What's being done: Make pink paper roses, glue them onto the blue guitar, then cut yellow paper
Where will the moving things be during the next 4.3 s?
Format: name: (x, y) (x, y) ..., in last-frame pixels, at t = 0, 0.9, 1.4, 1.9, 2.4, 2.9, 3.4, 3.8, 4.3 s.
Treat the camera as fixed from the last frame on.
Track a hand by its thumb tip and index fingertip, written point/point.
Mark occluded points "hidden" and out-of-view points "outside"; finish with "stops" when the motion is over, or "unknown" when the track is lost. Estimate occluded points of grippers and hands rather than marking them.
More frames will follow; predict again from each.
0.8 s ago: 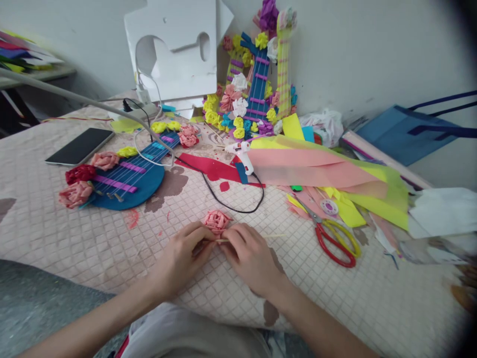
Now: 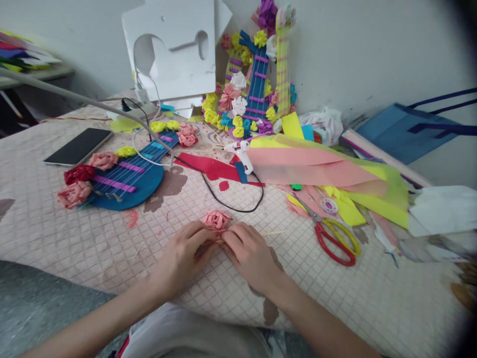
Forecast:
left hand: (214, 243)/(219, 242) (214, 228)/(221, 209) (207, 225)/(214, 206) (207, 224)/(214, 207) (206, 224)/(214, 207) (208, 230)/(214, 211) (208, 244)/(210, 246) (209, 245)/(211, 246) (208, 240)/(211, 244)

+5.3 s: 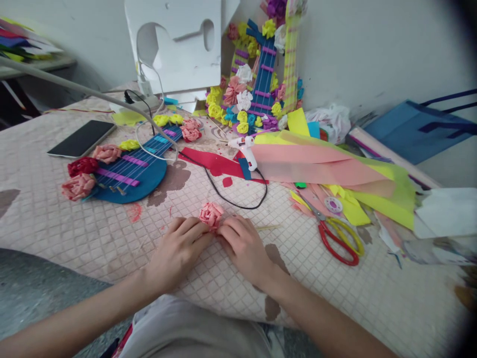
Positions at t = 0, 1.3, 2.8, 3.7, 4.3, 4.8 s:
white hot glue gun: (246, 149) (246, 149) (246, 149) (246, 149) (244, 147) (262, 159)
right hand: (221, 235)/(217, 239) (221, 233)/(217, 236) (223, 232)/(218, 231) (291, 224)/(288, 225) (247, 164)/(252, 160) (265, 179)/(266, 180)

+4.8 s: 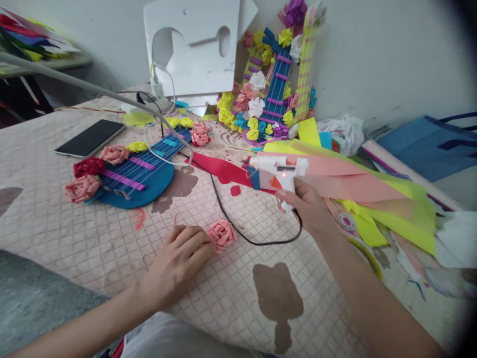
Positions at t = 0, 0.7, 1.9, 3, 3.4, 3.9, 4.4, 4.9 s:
white hot glue gun: (282, 173) (264, 257) (262, 257) (263, 161) (253, 160) stops
left hand: (211, 253)/(217, 254) (212, 253)/(217, 252) (213, 252)/(219, 252) (218, 245)/(218, 249) (220, 245)/(220, 249) (221, 244)/(221, 247) (221, 245)/(221, 247) (221, 240)/(228, 215)
right hand: (278, 192)/(278, 193) (273, 273)/(277, 266) (269, 270)/(274, 267) (258, 169)/(259, 172) (255, 171)/(258, 164) (241, 246)/(236, 232) (234, 245)/(229, 223) (234, 246)/(229, 224)

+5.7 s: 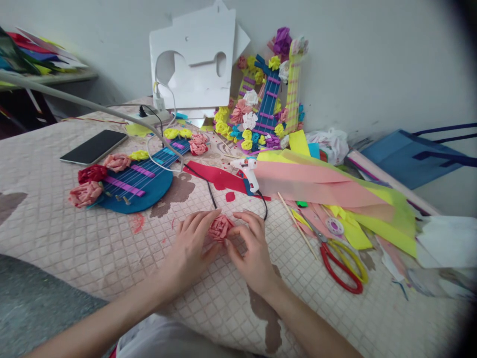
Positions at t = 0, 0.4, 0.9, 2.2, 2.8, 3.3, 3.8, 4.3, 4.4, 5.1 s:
pink paper rose: (219, 229) (220, 227) (219, 223) (254, 207) (235, 185) (241, 196) (239, 194) (215, 171) (214, 172) (236, 183)
left hand: (217, 238)/(222, 214) (217, 238)/(222, 213) (218, 234)/(220, 209) (250, 216)/(251, 181) (228, 182)/(238, 185) (236, 191)/(247, 194) (234, 187)/(243, 190) (218, 177)/(205, 149) (219, 181)/(208, 151) (236, 194)/(231, 158)
right hand: (233, 240)/(229, 237) (238, 236)/(233, 238) (308, 206)/(308, 208) (290, 201)/(256, 193) (315, 193)/(304, 205) (257, 210)/(255, 214) (302, 196)/(298, 200) (364, 193)/(355, 198) (367, 195)/(357, 200) (272, 182)/(245, 181)

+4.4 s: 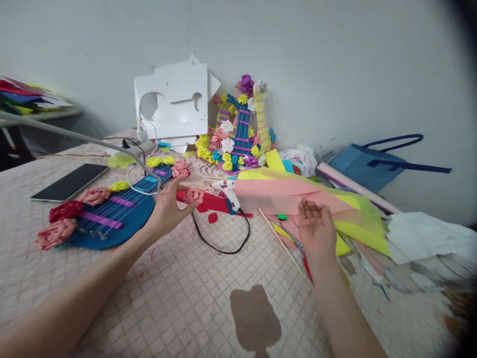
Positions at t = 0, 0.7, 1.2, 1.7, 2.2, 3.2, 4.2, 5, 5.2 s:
pink paper rose: (194, 197) (212, 206) (172, 218) (178, 214) (179, 211) (183, 213) (186, 210) stops
left hand: (199, 205)/(187, 178) (212, 216)/(206, 184) (174, 228)/(170, 204) (181, 221)/(178, 200) (180, 217)/(177, 197) (183, 222)/(181, 199) (186, 219)/(184, 196) (184, 216)/(181, 192) (184, 217)/(182, 196)
right hand: (328, 204)/(321, 209) (244, 202)/(222, 202) (298, 193)/(294, 200) (265, 216)/(260, 208) (273, 210)/(275, 220) (263, 213)/(264, 220) (267, 211)/(264, 212) (219, 251)/(218, 248) (219, 250)/(218, 255)

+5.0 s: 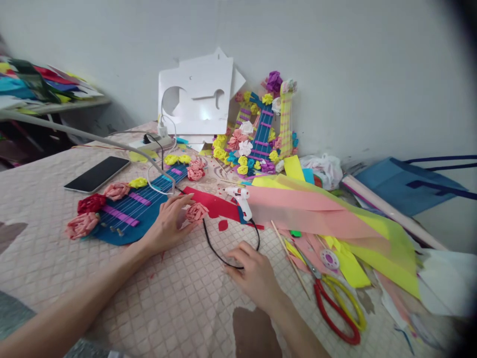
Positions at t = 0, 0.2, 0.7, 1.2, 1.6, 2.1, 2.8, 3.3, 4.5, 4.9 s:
pink paper rose: (197, 213) (197, 214) (195, 217) (203, 231) (205, 231) (202, 226) (191, 218) stops
white hot glue gun: (241, 200) (241, 200) (241, 200) (241, 200) (241, 200) (241, 200) (241, 200) (239, 186) (217, 175) (220, 175)
left hand: (195, 222)/(195, 198) (196, 223)/(196, 202) (195, 225)/(195, 201) (196, 241)/(198, 214) (197, 239)/(196, 212) (200, 234)/(195, 208) (190, 224)/(183, 200) stops
right hand: (227, 264)/(226, 261) (226, 261)/(225, 266) (241, 256)/(240, 269) (274, 239)/(277, 228) (278, 244)/(276, 237) (301, 238)/(271, 232) (258, 225)/(263, 219) (237, 195)/(238, 198) (217, 185)/(219, 186) (220, 184)/(221, 185)

